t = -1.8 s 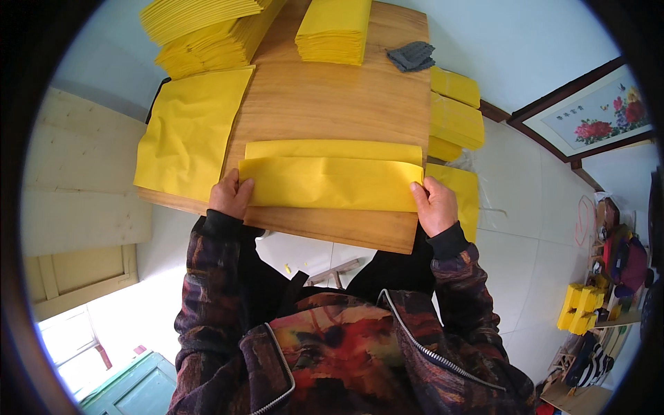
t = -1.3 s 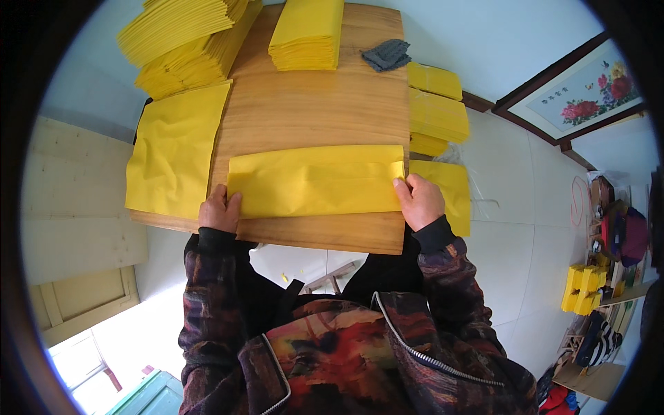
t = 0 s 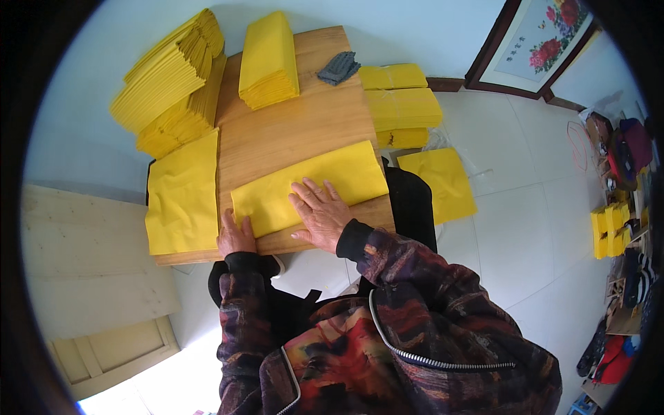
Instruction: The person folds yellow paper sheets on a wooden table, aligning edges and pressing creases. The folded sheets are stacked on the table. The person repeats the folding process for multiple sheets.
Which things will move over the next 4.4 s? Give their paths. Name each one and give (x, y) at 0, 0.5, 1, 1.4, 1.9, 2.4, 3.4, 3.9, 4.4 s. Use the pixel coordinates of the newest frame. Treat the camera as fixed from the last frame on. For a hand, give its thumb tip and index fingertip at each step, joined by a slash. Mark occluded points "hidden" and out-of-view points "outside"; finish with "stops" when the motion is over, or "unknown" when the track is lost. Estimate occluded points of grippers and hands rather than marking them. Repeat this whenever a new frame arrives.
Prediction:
left hand: (246, 220)/(230, 210) (246, 220)/(231, 212) (248, 218)/(232, 211) (243, 219)/(232, 212) (323, 187)/(313, 167) unknown
right hand: (295, 235)/(294, 196) (321, 229)/(327, 182) (285, 224)/(286, 185) (308, 219)/(310, 177) (320, 215)/(320, 173) (321, 210)/(326, 177) (288, 214)/(286, 181) (343, 189)/(355, 152) (348, 186)/(357, 151)

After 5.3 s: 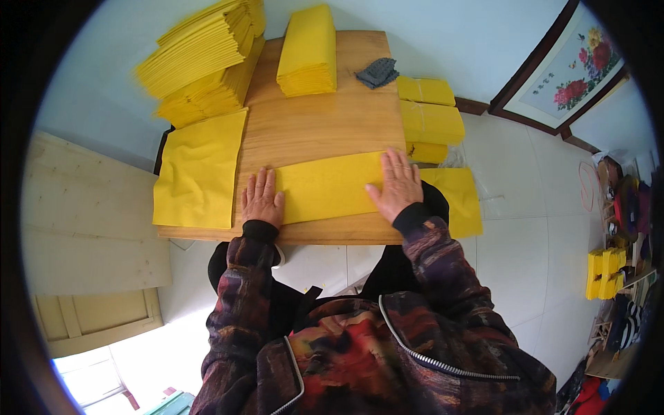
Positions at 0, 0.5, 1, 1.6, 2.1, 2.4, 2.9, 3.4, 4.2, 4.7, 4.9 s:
folded yellow paper sheet: (329, 188) (342, 204) (355, 219) (366, 186) (304, 46) (304, 38) (305, 44) (308, 45) (312, 43) (305, 39) (305, 39)
left hand: (279, 194)/(270, 171) (283, 233)/(270, 215) (307, 253)/(305, 250) (342, 220)/(347, 195) (286, 59)/(288, 54) (287, 45)/(289, 42) (288, 50)/(288, 48) (287, 51)/(280, 44) (317, 57)/(312, 47) (278, 104)/(273, 80) (271, 211)/(265, 195)
right hand: (370, 187)/(387, 155) (371, 259)/(376, 252) (361, 244)/(359, 239) (386, 218)/(385, 215) (326, 51)/(327, 50) (322, 41)/(323, 39) (322, 44)/(325, 38) (321, 45)/(326, 39) (323, 53)/(330, 43) (365, 148)/(365, 143) (336, 178)/(335, 174)

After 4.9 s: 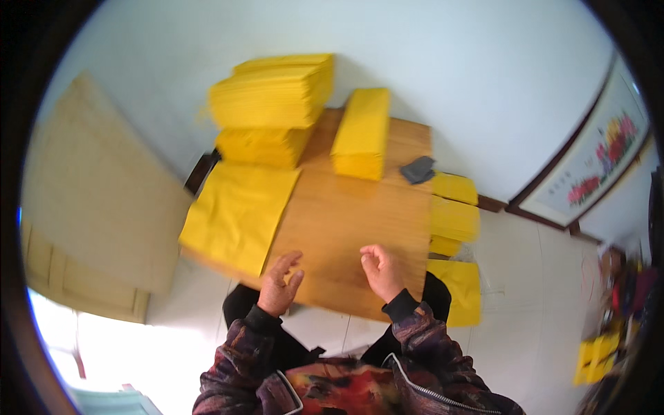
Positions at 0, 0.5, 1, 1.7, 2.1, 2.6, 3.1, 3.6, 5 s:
wrinkled yellow paper sheet: (239, 215) (239, 215) (239, 215) (239, 214) (242, 210) (241, 210) (246, 217) (246, 217) (248, 231)
left hand: (302, 272)/(300, 256) (273, 295)/(273, 292) (272, 292)/(271, 290) (271, 290)/(271, 288) (265, 285)/(264, 282) (237, 260)/(237, 241) (223, 255)/(227, 249) (216, 256)/(219, 252) (214, 256)/(216, 254)
right hand: (364, 257)/(364, 254) (284, 272)/(283, 263) (265, 261)/(264, 254) (261, 250)/(267, 251) (265, 246)/(271, 248) (261, 251)/(266, 248) (301, 258)/(298, 249) (432, 179)/(438, 170) (286, 287)/(269, 275)

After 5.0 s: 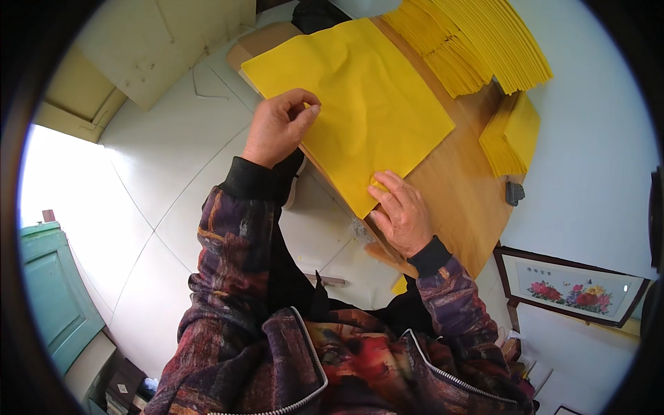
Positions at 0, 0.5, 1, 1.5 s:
left hand: (313, 111)/(315, 108) (326, 176)/(332, 145) (335, 174)/(344, 155) (336, 156)/(336, 158)
right hand: (377, 211)/(374, 187) (379, 199)/(379, 193) (382, 182)/(385, 184) (385, 197)/(394, 188)

